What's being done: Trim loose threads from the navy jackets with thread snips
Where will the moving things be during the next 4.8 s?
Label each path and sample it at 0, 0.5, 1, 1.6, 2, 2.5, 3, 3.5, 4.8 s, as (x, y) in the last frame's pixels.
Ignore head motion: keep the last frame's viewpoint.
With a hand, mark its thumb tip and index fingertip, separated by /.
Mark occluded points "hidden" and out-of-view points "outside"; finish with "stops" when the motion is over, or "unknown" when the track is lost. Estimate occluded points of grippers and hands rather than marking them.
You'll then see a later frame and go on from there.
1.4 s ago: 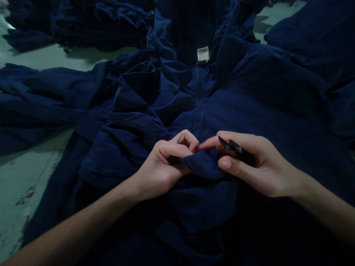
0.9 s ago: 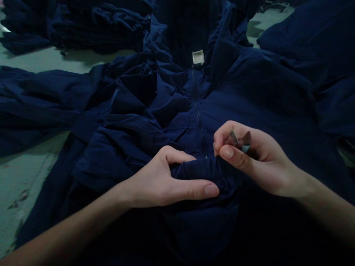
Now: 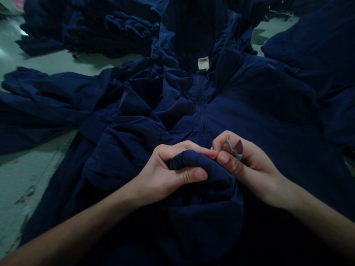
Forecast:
metal thread snips: (234, 150) (240, 164) (229, 165) (244, 143) (239, 161) (239, 143) (255, 150) (224, 160) (244, 153)
left hand: (218, 178)/(220, 167) (221, 185)/(204, 180) (221, 188)/(204, 184) (221, 188)/(207, 182) (218, 184)/(203, 180) (219, 183)/(204, 179) (214, 174)/(211, 174) (217, 184)/(209, 176) (215, 176)/(209, 179)
right hand: (214, 152)/(217, 162) (214, 167)/(211, 163) (218, 170)/(219, 171) (220, 153)/(226, 160) (215, 163)/(219, 167) (225, 152)/(227, 166) (264, 160)/(236, 165) (225, 162)/(212, 153) (218, 158)/(210, 151)

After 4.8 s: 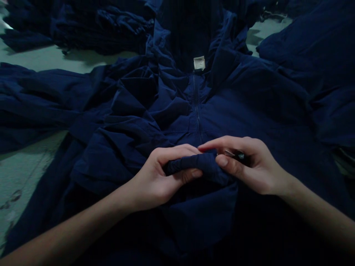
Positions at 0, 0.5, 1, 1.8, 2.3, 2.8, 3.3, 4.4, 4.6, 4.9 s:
metal thread snips: (239, 154) (245, 138) (270, 143) hidden hidden hidden (225, 173) (286, 187) (286, 176) (285, 172)
navy hooded jacket: (200, 135) (202, 147) (204, 157) (205, 155) (213, 171) (195, 187) (194, 147) (199, 167) (197, 164) (197, 160)
right hand: (213, 160)/(205, 153) (222, 130)/(220, 141) (266, 115)/(254, 105) outside unknown

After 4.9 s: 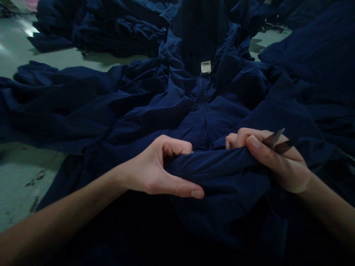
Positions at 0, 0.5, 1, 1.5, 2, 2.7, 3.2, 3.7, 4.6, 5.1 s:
metal thread snips: (277, 143) (270, 154) (273, 149) (276, 148) (290, 160) (299, 165) (295, 163) (269, 188) (338, 142) (319, 131)
navy hooded jacket: (206, 139) (209, 139) (210, 140) (213, 140) (207, 146) (213, 147) (211, 148) (210, 149) (212, 142) (210, 143)
left hand: (204, 198)/(176, 179) (219, 190)/(190, 190) (209, 204)/(183, 204) (208, 217)/(179, 208) (215, 172)/(210, 164) (225, 202)/(224, 165) (226, 207)/(215, 201) (222, 177)/(208, 170) (220, 191)/(212, 161) (219, 193)/(207, 194)
right hand: (244, 136)/(245, 162) (235, 147)/(239, 169) (235, 142)/(240, 169) (235, 141)/(239, 168) (245, 147)/(217, 138) (249, 149)/(237, 152) (243, 151)/(235, 158) (236, 166)/(214, 147) (281, 123)/(263, 126) (273, 119)/(264, 114)

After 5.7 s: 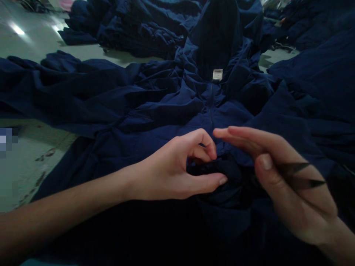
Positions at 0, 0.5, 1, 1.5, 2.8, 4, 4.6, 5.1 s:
metal thread snips: (297, 176) (288, 153) (276, 152) (256, 160) (241, 161) (244, 157) (244, 149) (232, 152)
navy hooded jacket: (215, 142) (217, 137) (215, 137) (214, 130) (215, 138) stops
left hand: (228, 179)/(213, 164) (225, 186)/(209, 156) (228, 199)/(223, 189) (226, 189)/(232, 174) (218, 174)/(215, 180) (217, 174)/(213, 183) (217, 167)/(217, 172) (217, 168)/(220, 170)
right hand: (245, 153)/(227, 129) (256, 142)/(239, 143) (246, 143)/(234, 142) (230, 153)/(218, 142) (220, 154)/(226, 172) (224, 155)/(233, 172) (235, 161)/(226, 146) (231, 160)/(214, 151)

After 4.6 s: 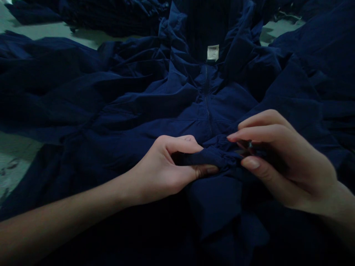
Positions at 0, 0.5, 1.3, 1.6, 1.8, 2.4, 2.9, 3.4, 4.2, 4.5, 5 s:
metal thread snips: (252, 149) (236, 153) (229, 159) (235, 159) (252, 144) (251, 164) (272, 147) (275, 141) (269, 150) (262, 150) (260, 155)
left hand: (216, 171)/(217, 178) (216, 171)/(221, 177) (216, 172)/(218, 182) (216, 173)/(219, 179) (216, 172)/(216, 181) (223, 186)/(220, 169) (227, 191)/(218, 179) (220, 193)/(217, 195) (217, 196)/(214, 175) (230, 207)/(225, 187) (225, 214)/(212, 198)
right hand: (240, 164)/(228, 146) (234, 161)/(213, 152) (231, 161)/(211, 159) (237, 159)/(216, 163) (241, 151)/(228, 136) (220, 178)/(226, 170) (236, 167)/(238, 160) (246, 149)/(247, 151) (230, 176)/(225, 165) (233, 162)/(225, 166) (233, 166)/(235, 176)

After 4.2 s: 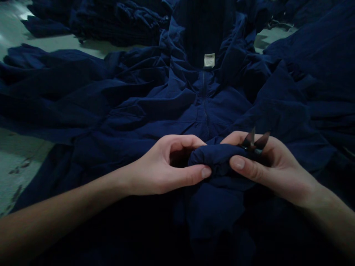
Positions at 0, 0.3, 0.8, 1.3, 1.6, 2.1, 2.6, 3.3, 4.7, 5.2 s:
metal thread snips: (254, 146) (249, 146) (247, 150) (265, 146) (269, 145) hidden hidden (266, 98) hidden hidden
navy hooded jacket: (208, 135) (209, 135) (210, 136) (209, 137) (209, 137) (211, 145) (212, 150) (217, 141) (205, 137) (191, 126)
left hand: (211, 188)/(209, 170) (222, 197)/(218, 180) (218, 202)/(207, 189) (214, 203)/(217, 175) (220, 192)/(224, 166) (193, 128)/(198, 122) (177, 109)/(185, 95) (170, 92)/(170, 83) (166, 92)/(175, 85) (165, 91)/(172, 87)
right hand: (221, 169)/(218, 160) (224, 157)/(219, 162) (224, 159)/(227, 170) (236, 160)/(256, 171) (237, 150)/(257, 168) unknown

